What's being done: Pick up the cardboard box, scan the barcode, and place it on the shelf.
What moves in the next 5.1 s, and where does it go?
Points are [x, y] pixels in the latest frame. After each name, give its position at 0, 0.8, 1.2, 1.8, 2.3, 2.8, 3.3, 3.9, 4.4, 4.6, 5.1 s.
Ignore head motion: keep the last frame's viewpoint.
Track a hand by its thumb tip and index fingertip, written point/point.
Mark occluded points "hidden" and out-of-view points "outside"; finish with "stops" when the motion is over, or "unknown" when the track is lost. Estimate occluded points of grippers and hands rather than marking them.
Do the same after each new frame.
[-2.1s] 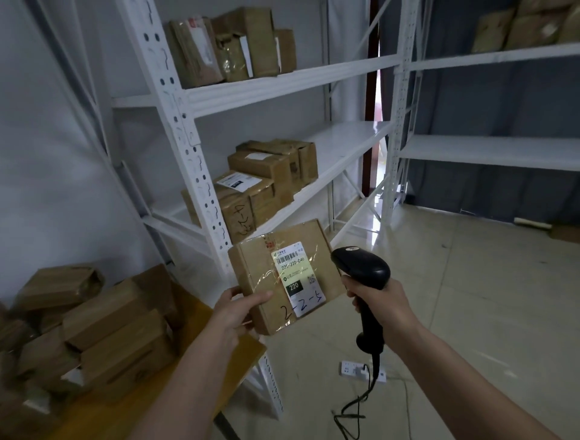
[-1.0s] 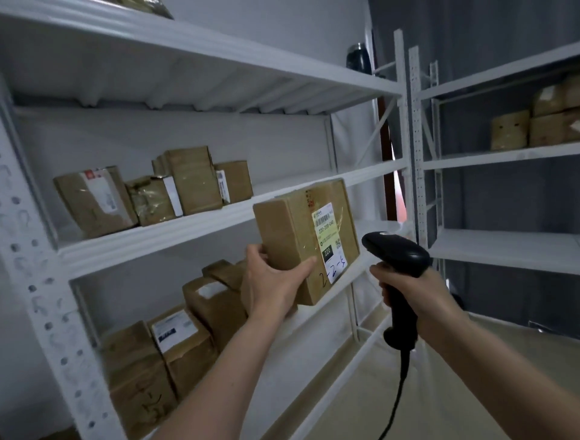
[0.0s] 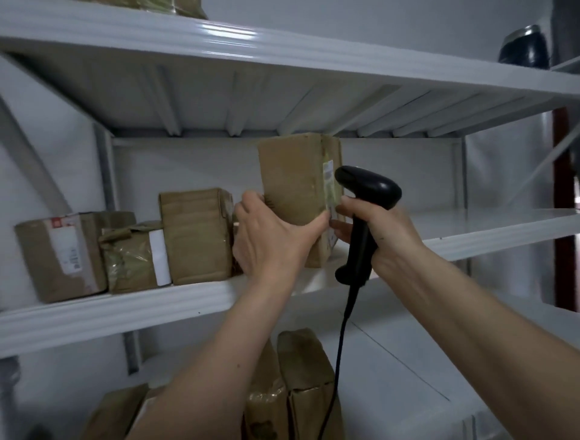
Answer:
black handheld barcode scanner: [364, 210] [362, 231] [371, 256] outside outside outside outside outside outside outside outside
cardboard box with yellow-white 220 label: [301, 195] [310, 207] [307, 221] stops
left hand: [332, 209]/[267, 200] [335, 222]/[284, 213] [313, 254]/[301, 255] outside outside unknown
right hand: [338, 201]/[343, 201] [344, 222]/[340, 225] [352, 253]/[346, 253] outside outside outside outside outside outside outside outside

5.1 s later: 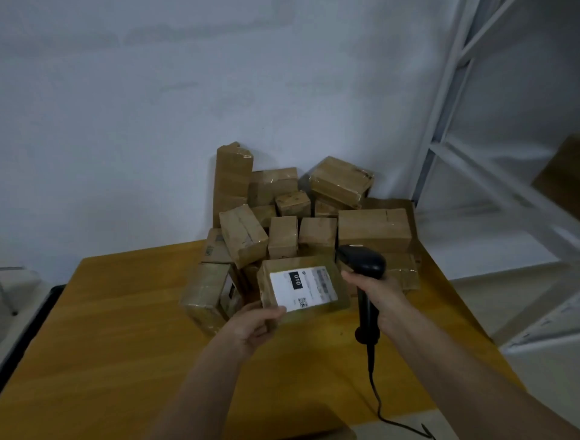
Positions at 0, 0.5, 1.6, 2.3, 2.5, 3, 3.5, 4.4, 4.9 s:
black handheld barcode scanner: [365, 283] [382, 260] [406, 260] [413, 289] [443, 299] [571, 399] outside hidden hidden
yellow-taped box with 010 label: [303, 287] [310, 251] [309, 236] [315, 228] [332, 238] [418, 295] outside hidden hidden
left hand: [287, 315]/[279, 305] [334, 310]/[296, 279] [317, 278]/[288, 248] [338, 274]/[291, 236] [357, 289]/[305, 243] [436, 325]/[379, 284] outside unknown
right hand: [338, 271]/[347, 272] [347, 256]/[353, 248] [365, 263]/[379, 250] [372, 293]/[374, 286] [398, 300]/[405, 294] [510, 371]/[518, 379] outside unknown

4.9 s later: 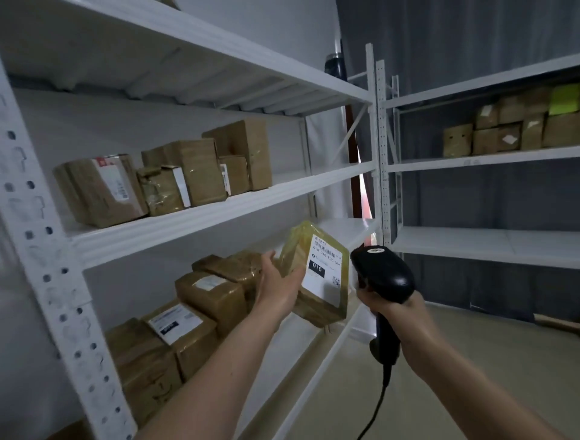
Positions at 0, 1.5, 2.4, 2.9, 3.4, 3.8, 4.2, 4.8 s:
black handheld barcode scanner: [385, 295] [311, 177] [299, 244] [238, 360] outside outside outside outside
yellow-taped box with 010 label: [316, 273] [292, 161] [291, 162] hidden hidden hidden hidden hidden
left hand: [302, 259]/[273, 247] [288, 157]/[284, 134] [250, 250]/[257, 251] [138, 423]/[160, 405] outside outside outside outside
right hand: [356, 296]/[361, 286] [300, 174]/[301, 172] [288, 248]/[291, 247] [217, 380]/[215, 373] outside outside outside outside

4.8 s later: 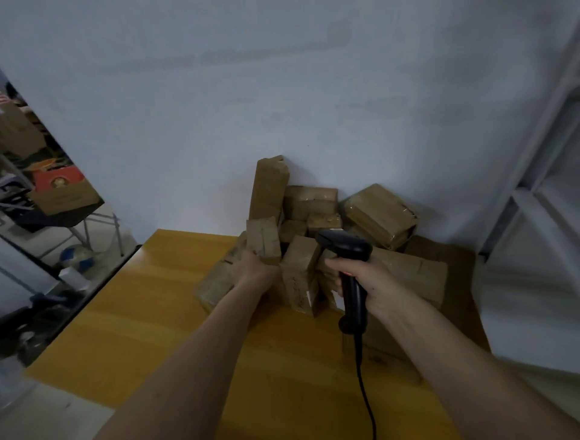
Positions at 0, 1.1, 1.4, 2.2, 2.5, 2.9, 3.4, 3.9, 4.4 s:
black handheld barcode scanner: [350, 269] [316, 266] [312, 253] [345, 268] [345, 282] [366, 269] [348, 270] [318, 278] [340, 288]
small cardboard box with 070 label: [263, 240] [257, 227] [269, 226] [292, 284] [296, 282] [314, 250] [302, 235] [294, 221] [306, 228]
left hand: [285, 268]/[263, 258] [272, 240]/[246, 232] [261, 247]/[259, 233] [292, 251]/[291, 260] [298, 242]/[300, 256] [309, 267]/[321, 269] [299, 264]/[291, 240] [295, 257]/[282, 227] [308, 262]/[296, 232]
right hand: [321, 266]/[329, 267] [293, 257]/[301, 260] [281, 244]/[295, 244] [309, 277]/[322, 262] [311, 298]/[316, 283] [319, 268]/[332, 259] [310, 265]/[329, 249] [290, 273]/[294, 280] [308, 279]/[316, 279]

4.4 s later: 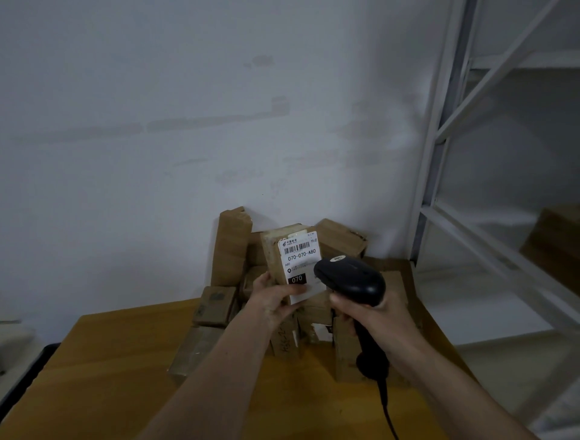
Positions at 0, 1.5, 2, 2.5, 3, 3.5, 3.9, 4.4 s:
black handheld barcode scanner: [358, 299] hidden hidden hidden hidden hidden outside outside
small cardboard box with 070 label: [294, 263] outside hidden hidden hidden hidden outside outside
left hand: [310, 291]/[282, 270] outside unknown
right hand: [329, 300]/[334, 299] outside unknown

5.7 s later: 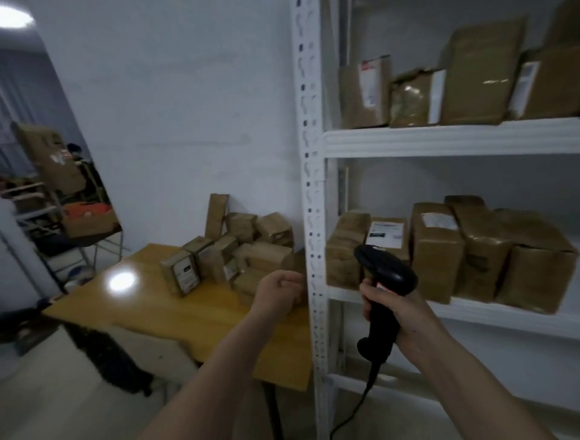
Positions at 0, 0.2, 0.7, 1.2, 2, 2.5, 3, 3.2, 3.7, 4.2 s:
black handheld barcode scanner: [384, 292] [321, 304] [234, 297] [211, 250] [193, 236] [197, 242] [212, 241] [215, 230] [222, 221] [204, 217]
long taped cardboard box with 070 label: [180, 273] [180, 273] [180, 273] [180, 273] [184, 272] [189, 282] [208, 257] [215, 245] [219, 248] [228, 224]
left hand: [294, 286]/[301, 280] [238, 309]/[247, 300] [176, 315]/[180, 308] [177, 261]/[180, 259] [176, 254]/[168, 247] [181, 265]/[173, 259] [177, 236]/[188, 241] [183, 235]/[192, 235] [177, 236]/[193, 244] [196, 228]/[204, 224]
right hand: [356, 292]/[359, 287] [297, 304]/[302, 299] [212, 300]/[218, 296] [195, 252]/[199, 250] [184, 237]/[186, 235] [189, 242]/[191, 241] [204, 238]/[208, 240] [206, 225]/[213, 228] [211, 223]/[218, 220] [196, 215]/[198, 217]

